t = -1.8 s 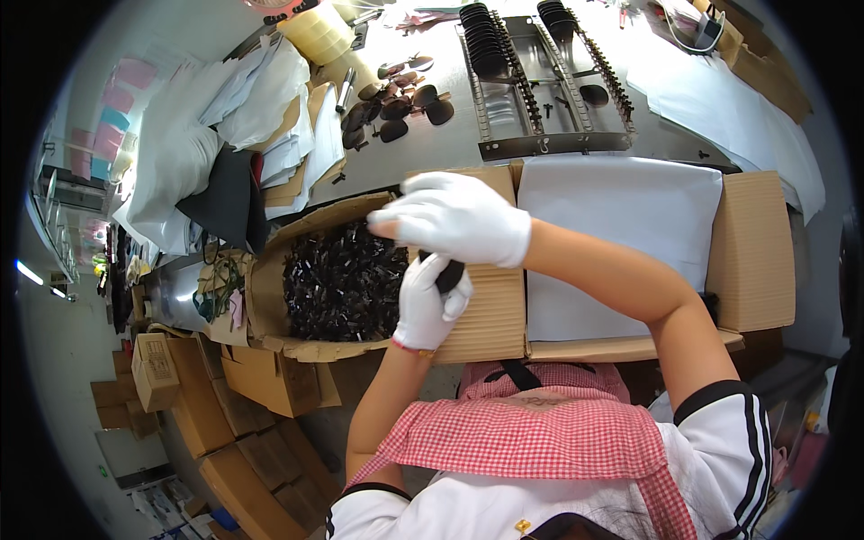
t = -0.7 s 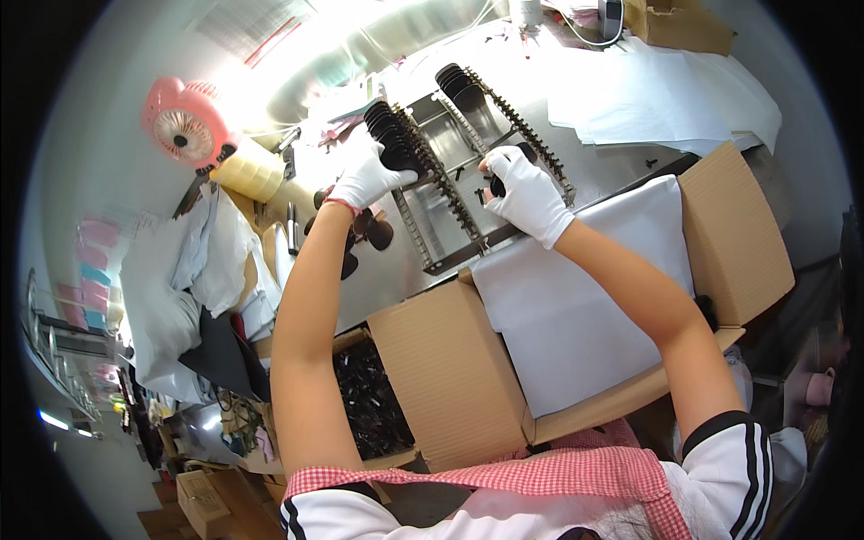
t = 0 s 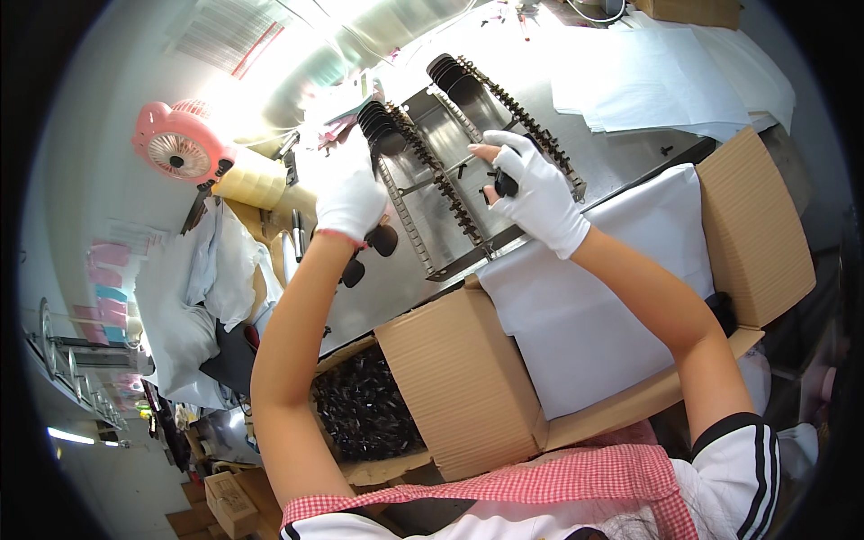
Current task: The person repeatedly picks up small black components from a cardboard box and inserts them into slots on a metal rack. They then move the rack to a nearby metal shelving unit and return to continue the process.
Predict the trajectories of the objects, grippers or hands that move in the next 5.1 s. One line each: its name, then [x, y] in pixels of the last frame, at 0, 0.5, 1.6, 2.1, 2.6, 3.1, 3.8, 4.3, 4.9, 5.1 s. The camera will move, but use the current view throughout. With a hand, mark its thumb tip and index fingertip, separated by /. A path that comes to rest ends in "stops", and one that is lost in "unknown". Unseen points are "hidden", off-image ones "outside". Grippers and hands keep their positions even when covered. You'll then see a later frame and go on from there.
stack of dark lenses: [505, 182] [464, 200] [475, 172] [489, 167] [485, 168] [456, 234] [572, 383] [561, 396] [561, 413] [559, 413]
left hand: [383, 179]/[373, 159] [420, 209]/[436, 199] [404, 193]/[408, 170] [393, 138]/[376, 100] [371, 122]/[370, 108] [422, 219]/[429, 215] [584, 416]/[595, 376] [544, 414]/[540, 390] [535, 424]/[532, 402] [498, 194]/[478, 162]
right hand: [489, 190]/[476, 148] [455, 225]/[439, 176] [468, 183]/[457, 149] [487, 178]/[476, 155] [488, 180]/[472, 157] [452, 259]/[445, 213] [576, 406]/[561, 379] [574, 407]/[561, 385] [580, 372]/[568, 347] [528, 216]/[523, 195]

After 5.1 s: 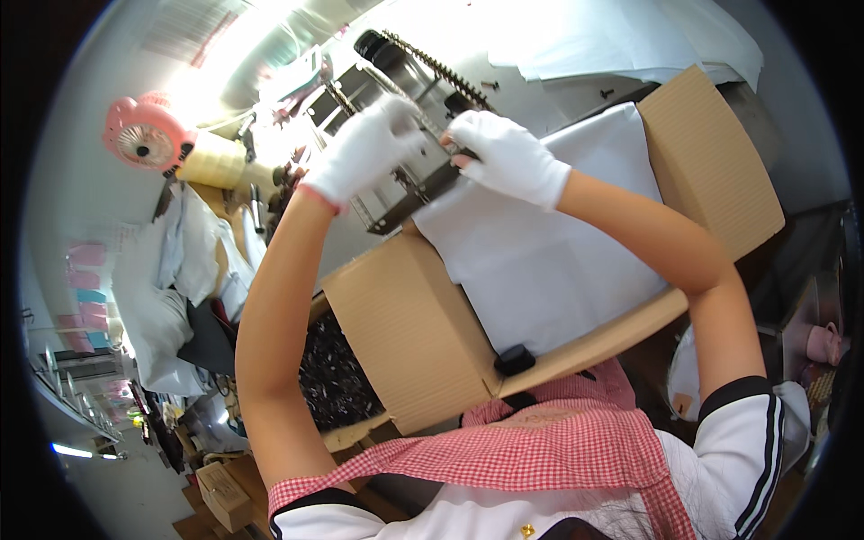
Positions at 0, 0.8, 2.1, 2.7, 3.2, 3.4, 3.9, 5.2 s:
stack of dark lenses: [378, 50] [378, 46] [355, 202] [337, 293] [337, 317] [342, 338] [348, 381] hidden
left hand: [424, 139]/[408, 114] [378, 55]/[371, 26] [370, 206]/[363, 189] [351, 291]/[346, 288] [353, 315]/[337, 314] [353, 328]/[346, 332] [341, 373]/[352, 368] [550, 343]/[520, 332]
right hand: [458, 159]/[451, 140] [427, 135]/[416, 115] [357, 195]/[339, 172] [342, 298]/[328, 280] [342, 316]/[331, 300] [342, 334]/[338, 324] [312, 359]/[307, 362] [447, 176]/[430, 145]

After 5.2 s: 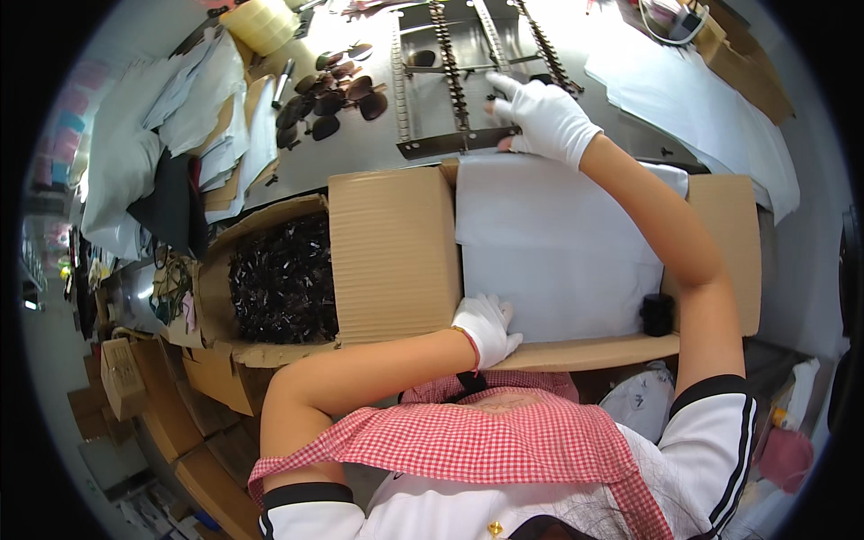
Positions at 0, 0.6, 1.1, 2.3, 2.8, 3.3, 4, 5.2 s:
slotted metal lens rack: [479, 74] [444, 26] [250, 112] [266, 272] [434, 215] [657, 358] outside hidden
thin metal rod: hidden hidden [312, 123] [637, 105] hidden hidden hidden hidden
left hand: [517, 337]/[491, 315] [484, 167]/[411, 111] [239, 159]/[175, 96] [227, 293]/[209, 240] [347, 246]/[363, 141] [608, 366]/[710, 358] [494, 443]/[520, 458] [479, 489]/[498, 484]
right hand: [502, 140]/[502, 105] [516, 77]/[518, 51] [442, 123]/[468, 141] [749, 84]/[737, 82] [806, 267]/[796, 264] [601, 409]/[653, 380] outside outside

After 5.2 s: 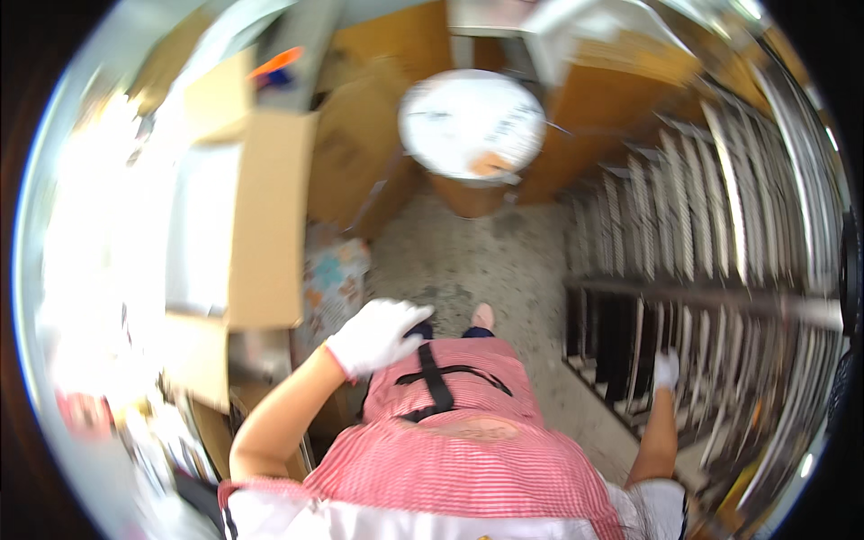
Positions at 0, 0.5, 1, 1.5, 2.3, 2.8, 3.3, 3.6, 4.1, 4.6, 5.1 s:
slotted metal lens rack: [628, 348] [574, 285] [385, 116] [144, 130] [102, 244] [112, 269] [112, 267] [93, 271] [111, 274] [102, 274] [148, 261]
left hand: [414, 338]/[424, 310] [163, 256]/[154, 245] [170, 231]/[166, 222] [136, 326]/[135, 324] [59, 275]/[66, 278] [71, 298]/[73, 295] [72, 301]/[73, 297] [72, 303]/[70, 302] [71, 310]/[74, 308] [69, 307]/[73, 303] [164, 264]/[167, 262]
right hand: [657, 351]/[659, 350] [610, 358]/[608, 353] [436, 108]/[423, 102] [144, 90]/[118, 116] [104, 251]/[103, 248] [116, 246]/[104, 249] [71, 232]/[75, 242] [69, 221]/[69, 237] [72, 229]/[74, 239] [72, 219]/[74, 235] [171, 232]/[172, 231]

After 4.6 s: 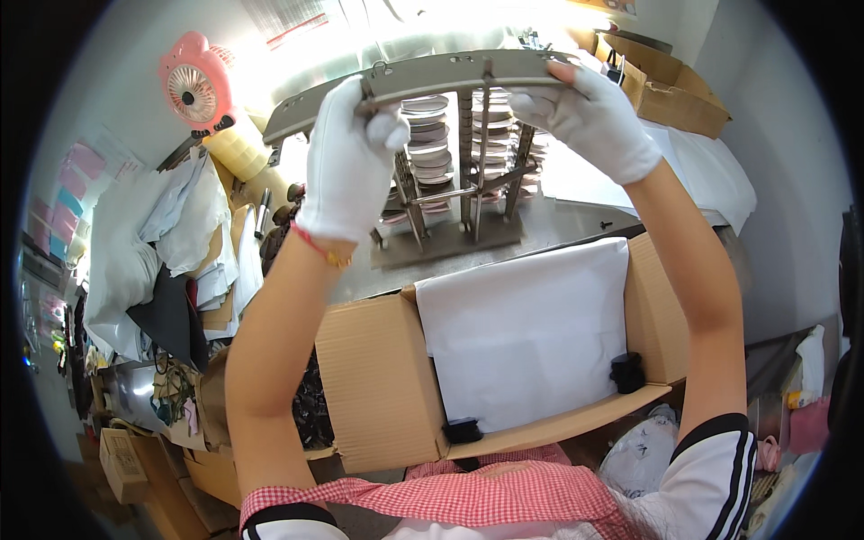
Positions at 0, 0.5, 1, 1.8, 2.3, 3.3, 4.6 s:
slotted metal lens rack: [445, 155] [457, 181] [448, 183] stops
stack of dark lenses: hidden [529, 148] [525, 144] [516, 268] [506, 240] [505, 267] [508, 263]
left hand: [357, 90]/[371, 106] [491, 294]/[489, 282] [494, 267]/[489, 229] [498, 237]/[524, 232] [510, 240]/[507, 232] [505, 234]/[505, 238] [504, 234]/[500, 230]
right hand: [555, 67]/[518, 71] [517, 242]/[514, 232] [540, 207]/[530, 174] [523, 266]/[512, 235] [525, 178]/[513, 150] [532, 186]/[537, 168] [525, 184]/[529, 154]

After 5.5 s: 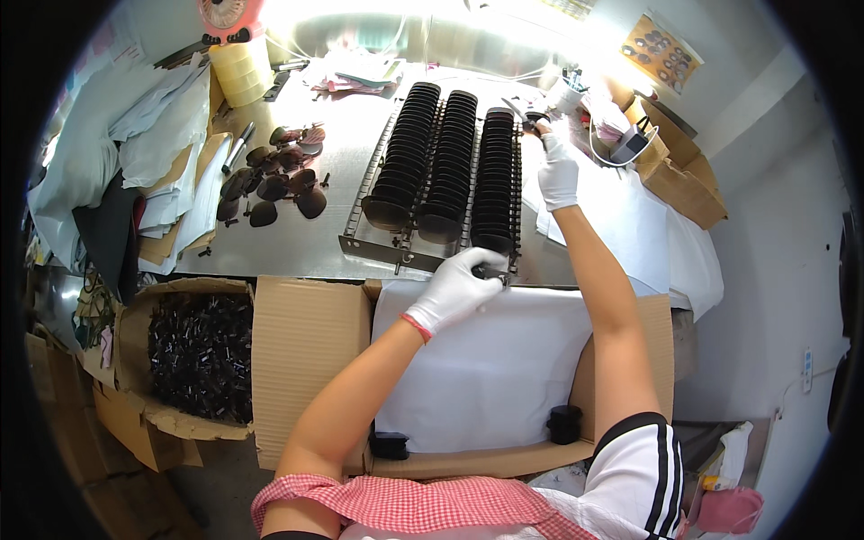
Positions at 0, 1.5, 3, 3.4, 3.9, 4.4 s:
stack of dark lenses: [483, 273] [469, 278] [567, 400] [566, 410] [564, 424] hidden
left hand: [497, 279]/[502, 264] [490, 283]/[486, 269] [541, 407]/[555, 370] [540, 412]/[553, 387] [369, 229]/[351, 206] [365, 221]/[362, 207]
right hand: [541, 147]/[535, 124] [533, 143]/[551, 122] [574, 395]/[571, 388] [566, 411]/[572, 384] [475, 277]/[487, 231] [426, 234]/[424, 194]

